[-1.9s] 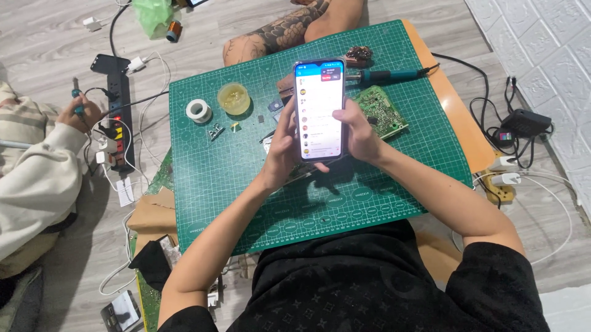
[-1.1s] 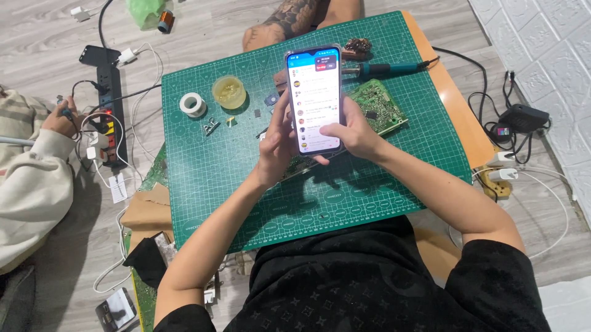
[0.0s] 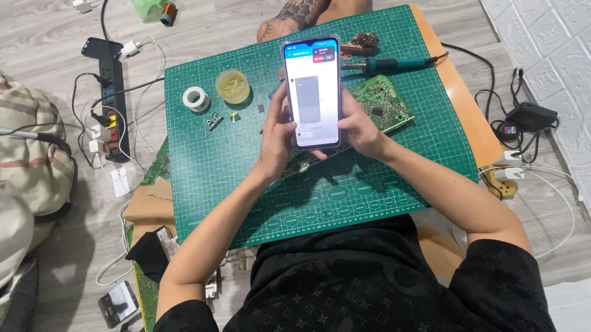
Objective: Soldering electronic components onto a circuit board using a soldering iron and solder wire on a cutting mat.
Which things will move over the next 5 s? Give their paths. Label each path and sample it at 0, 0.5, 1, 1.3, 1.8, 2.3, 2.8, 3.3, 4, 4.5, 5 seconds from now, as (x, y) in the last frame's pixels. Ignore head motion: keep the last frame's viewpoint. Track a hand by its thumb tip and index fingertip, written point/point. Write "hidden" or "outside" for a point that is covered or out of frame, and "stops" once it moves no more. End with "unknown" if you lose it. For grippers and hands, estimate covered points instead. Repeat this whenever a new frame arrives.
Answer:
left hand: (293, 126)/(289, 75) (299, 128)/(290, 77) (291, 134)/(293, 77) (292, 141)/(287, 75) (295, 144)/(290, 78) (301, 147)/(288, 76) (303, 132)/(288, 76) (309, 128)/(287, 74) (303, 129)/(288, 77) (314, 137)/(288, 76) (305, 133)/(286, 76)
right hand: (339, 132)/(316, 81) (333, 134)/(318, 83) (327, 133)/(319, 86) (334, 138)/(319, 76) (317, 144)/(314, 91) (333, 135)/(318, 82) (331, 131)/(311, 84) (327, 144)/(315, 83) (327, 126)/(313, 81) (326, 136)/(313, 81) (322, 142)/(313, 82)

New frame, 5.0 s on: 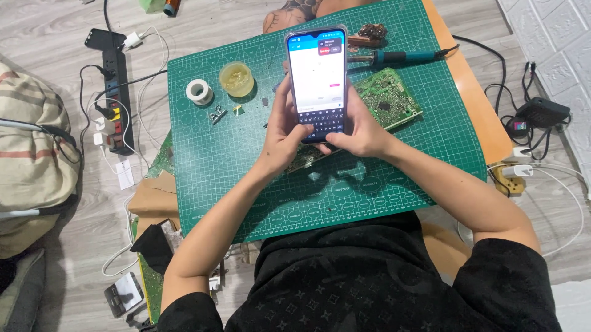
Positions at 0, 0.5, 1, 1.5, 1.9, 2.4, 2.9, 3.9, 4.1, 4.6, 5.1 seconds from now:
smartphone in clear case: (318, 86) (318, 84) (317, 84) (314, 88) (313, 89) (316, 89) (316, 90) (317, 88) (319, 87) (319, 88) (280, 70)
left hand: (309, 126)/(290, 66) (305, 130)/(292, 66) (306, 129)/(291, 65) (299, 115)/(297, 74) (295, 108)/(302, 77) (298, 116)/(303, 74) (295, 118)/(301, 79) (296, 121)/(304, 73) (304, 121)/(302, 73) (299, 121)/(303, 75) (270, 102)/(270, 56)
right hand: (327, 136)/(318, 73) (332, 126)/(323, 76) (333, 121)/(319, 70) (334, 138)/(314, 80) (324, 143)/(313, 76) (330, 119)/(317, 78) (328, 123)/(319, 77) (339, 108)/(319, 83) (344, 121)/(321, 72) (345, 121)/(316, 81) (417, 189)/(417, 185)

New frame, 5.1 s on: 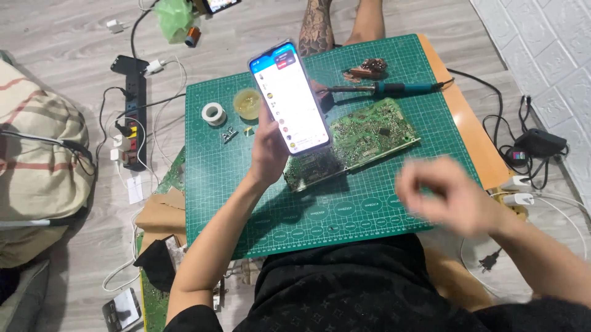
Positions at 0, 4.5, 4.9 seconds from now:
smartphone in clear case: (289, 99) (65, 277) (65, 277)
left hand: (279, 127)/(281, 86) outside (255, 319)/(252, 331)
right hand: (415, 210)/(415, 207) (437, 254)/(438, 259) (506, 29)/(494, 23)

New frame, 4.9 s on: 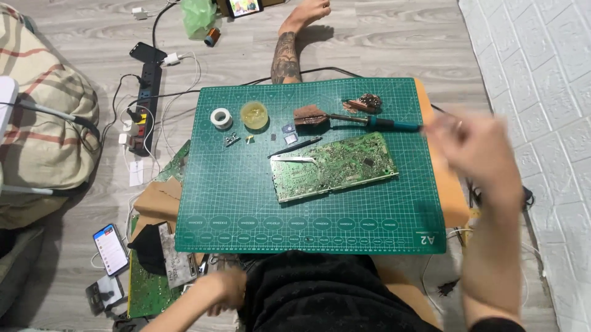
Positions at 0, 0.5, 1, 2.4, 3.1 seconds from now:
teal-handled soldering iron: (379, 123) (379, 123) (373, 121) (384, 96) (446, 81)
left hand: (229, 302)/(225, 311) (278, 123)/(279, 127) (274, 128)/(268, 138) (266, 129)/(262, 139) (267, 129)/(263, 138)
right hand: (433, 132)/(428, 125) (407, 104)/(403, 105) (387, 128)/(381, 114) (398, 104)/(392, 84) (453, 91)/(463, 77)

